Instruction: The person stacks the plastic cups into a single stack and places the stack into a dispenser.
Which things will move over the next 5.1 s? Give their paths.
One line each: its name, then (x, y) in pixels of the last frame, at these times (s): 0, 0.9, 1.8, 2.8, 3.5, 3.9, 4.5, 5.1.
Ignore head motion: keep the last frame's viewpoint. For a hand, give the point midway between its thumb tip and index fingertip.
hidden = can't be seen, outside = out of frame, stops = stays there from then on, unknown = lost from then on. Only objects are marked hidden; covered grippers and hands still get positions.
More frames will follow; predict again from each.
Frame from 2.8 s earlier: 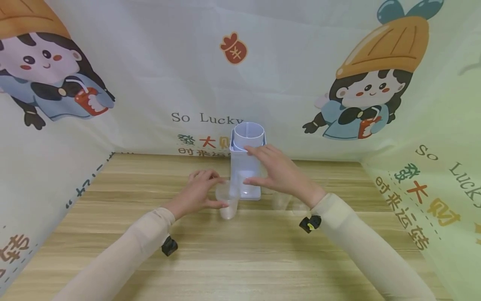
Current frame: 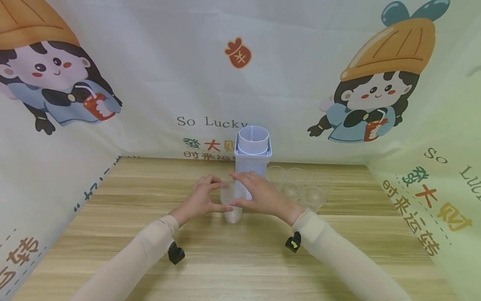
clear plastic cup: (312, 199) (312, 199) hidden (311, 202) (311, 202) (311, 202) (311, 204) (301, 210)
right hand: (226, 185) (228, 187) (270, 179) (303, 189) (302, 191) (303, 190) (305, 192) (296, 200)

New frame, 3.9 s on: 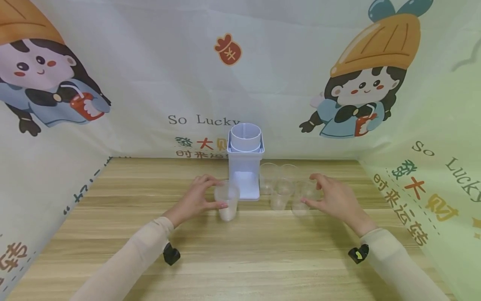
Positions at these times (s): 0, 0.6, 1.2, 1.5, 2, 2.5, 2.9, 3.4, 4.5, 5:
clear plastic cup: (304, 198) (304, 199) (294, 205) (284, 206) (267, 205) (257, 201) (257, 195) (257, 181) (231, 172) (227, 181)
right hand: (296, 186) (298, 188) (289, 196) (279, 196) (262, 193) (252, 190) (252, 183) (253, 173) (228, 164) (224, 172)

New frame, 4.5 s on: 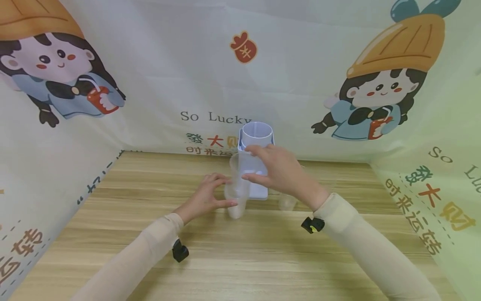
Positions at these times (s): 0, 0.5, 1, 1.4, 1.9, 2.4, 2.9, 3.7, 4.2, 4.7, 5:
clear plastic cup: (243, 171) (238, 179) (238, 186) (238, 189) (238, 191) (238, 191) (238, 191) hidden hidden hidden hidden
right hand: (239, 163) (235, 170) (233, 178) (232, 182) (232, 184) (232, 185) (233, 185) (255, 182) (271, 178) (291, 175) (296, 174)

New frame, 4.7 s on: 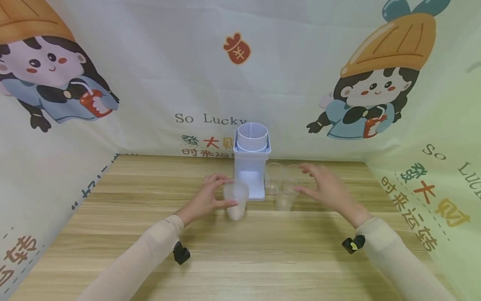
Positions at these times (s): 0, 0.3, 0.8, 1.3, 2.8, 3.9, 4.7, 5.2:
clear plastic cup: (316, 189) (316, 189) (316, 189) (318, 187) (319, 188) (318, 186) (310, 177) (294, 178)
right hand: (287, 175) (292, 174) (303, 171) (308, 173) (308, 177) (307, 173) (298, 165) (282, 167)

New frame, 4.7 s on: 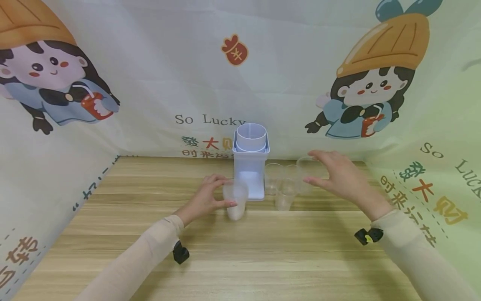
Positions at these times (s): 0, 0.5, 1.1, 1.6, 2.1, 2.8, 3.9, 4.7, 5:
clear plastic cup: (307, 175) (291, 176) (274, 179) (260, 179) (258, 173) (245, 169) (237, 183) (237, 190) (236, 191)
right hand: (296, 165) (281, 166) (264, 170) (255, 172) (254, 166) (238, 164) (229, 179) (228, 184) (228, 185)

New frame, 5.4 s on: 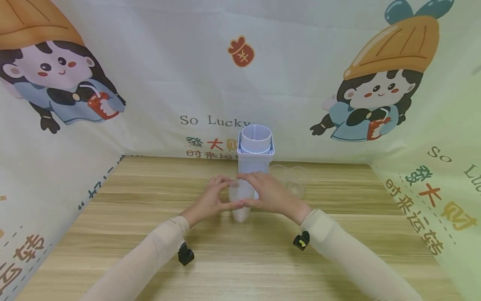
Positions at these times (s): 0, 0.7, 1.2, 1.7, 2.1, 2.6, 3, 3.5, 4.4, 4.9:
clear plastic cup: (293, 191) (293, 191) (293, 191) (293, 191) (293, 191) (292, 197) (291, 197) (290, 197) (278, 200) (275, 187)
right hand: (234, 186) (252, 183) (272, 176) (287, 170) (287, 177) (282, 183) (281, 184) (281, 184) (271, 188) (269, 177)

